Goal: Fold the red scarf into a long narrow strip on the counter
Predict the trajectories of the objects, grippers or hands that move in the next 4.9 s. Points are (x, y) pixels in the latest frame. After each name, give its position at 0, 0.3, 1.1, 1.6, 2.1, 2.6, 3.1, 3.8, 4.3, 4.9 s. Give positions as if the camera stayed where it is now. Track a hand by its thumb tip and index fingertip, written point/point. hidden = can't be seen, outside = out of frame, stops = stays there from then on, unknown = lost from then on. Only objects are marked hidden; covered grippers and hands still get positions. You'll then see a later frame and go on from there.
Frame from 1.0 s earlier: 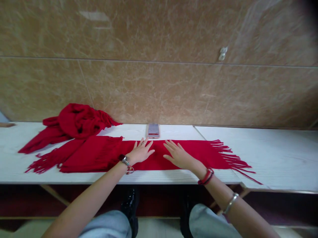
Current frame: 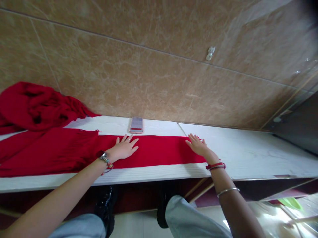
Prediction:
red fringed scarf: (126, 152) (126, 151) (127, 151) (126, 151) (126, 152) (127, 152) (119, 153) (112, 154) stops
left hand: (138, 147)/(138, 139) (147, 146)/(147, 139) (146, 148)/(146, 141) (150, 149)/(148, 140) unknown
right hand: (187, 141)/(188, 136) (153, 140)/(153, 134) (188, 141)/(185, 138) (173, 143)/(171, 133) (180, 152)/(176, 145) (188, 148)/(187, 142) (122, 145)/(124, 135) (119, 150)/(120, 141) stops

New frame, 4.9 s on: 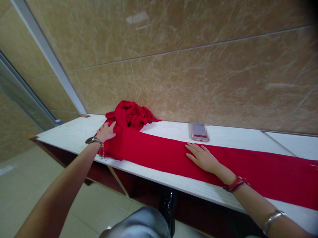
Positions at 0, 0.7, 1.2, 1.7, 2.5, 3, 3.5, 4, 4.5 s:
red fringed scarf: (177, 157) (188, 157) (193, 157) (194, 159) (190, 156) (196, 158) (193, 157) (189, 157) (182, 157)
left hand: (117, 133)/(115, 122) (169, 149)/(169, 141) (191, 148)/(188, 140) (210, 154)/(206, 145) (211, 154)/(205, 145) (230, 168)/(220, 154) unknown
right hand: (187, 155)/(184, 146) (224, 157)/(217, 147) (276, 157)/(274, 149) (216, 155)/(212, 146) (272, 153)/(272, 147) (254, 172)/(244, 158) unknown

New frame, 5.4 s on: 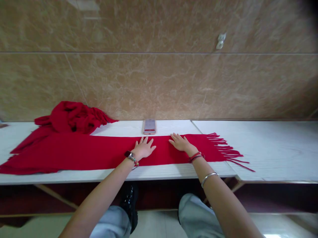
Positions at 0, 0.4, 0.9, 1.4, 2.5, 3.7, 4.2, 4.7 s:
red fringed scarf: (141, 151) (143, 151) (143, 151) (142, 151) (141, 152) (141, 156) (140, 159) (139, 164)
left hand: (156, 146)/(153, 139) (171, 146)/(166, 139) (159, 143)/(158, 136) (132, 140)/(133, 137) (134, 140)/(136, 141) (123, 152)/(124, 154) (120, 158)/(121, 162) (119, 167)/(121, 169)
right hand: (170, 141)/(170, 136) (195, 138)/(194, 135) (196, 136)/(197, 132) (188, 138)/(184, 134) (189, 138)/(187, 137) (223, 148)/(217, 146) (235, 159)/(232, 159) (238, 157)/(234, 158)

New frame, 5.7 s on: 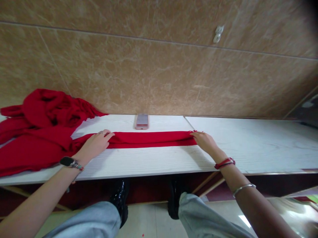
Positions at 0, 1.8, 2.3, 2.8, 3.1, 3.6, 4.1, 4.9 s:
left hand: (108, 141)/(114, 135) (155, 147)/(159, 141) (153, 143)/(155, 138) (153, 144)/(157, 138) (153, 144)/(157, 138) (153, 143)/(156, 138) (150, 141)/(152, 141) (153, 146)/(155, 148)

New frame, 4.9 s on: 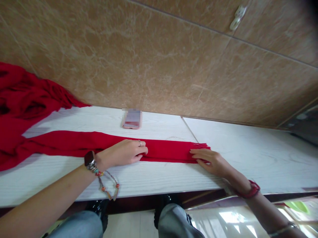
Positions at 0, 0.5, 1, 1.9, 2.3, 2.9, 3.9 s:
left hand: (142, 154)/(144, 156) (136, 140)/(139, 141) (139, 151)/(143, 153) (136, 164)/(143, 168) (148, 162)/(157, 158) (143, 158)/(152, 155) (146, 159)/(154, 153)
right hand: (198, 158)/(190, 159) (205, 145)/(196, 142) (207, 156)/(197, 152) (209, 165)/(199, 162) (215, 162)/(204, 157) (193, 140)/(186, 135) (189, 143)/(187, 135)

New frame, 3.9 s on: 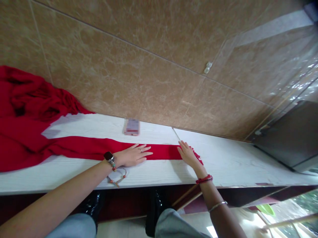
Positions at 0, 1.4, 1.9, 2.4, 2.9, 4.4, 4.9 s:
right hand: (178, 148)/(177, 143) (177, 150)/(176, 148) (181, 153)/(182, 148) (192, 156)/(194, 153) (162, 158)/(162, 149) (192, 152)/(194, 148) (188, 149)/(188, 147)

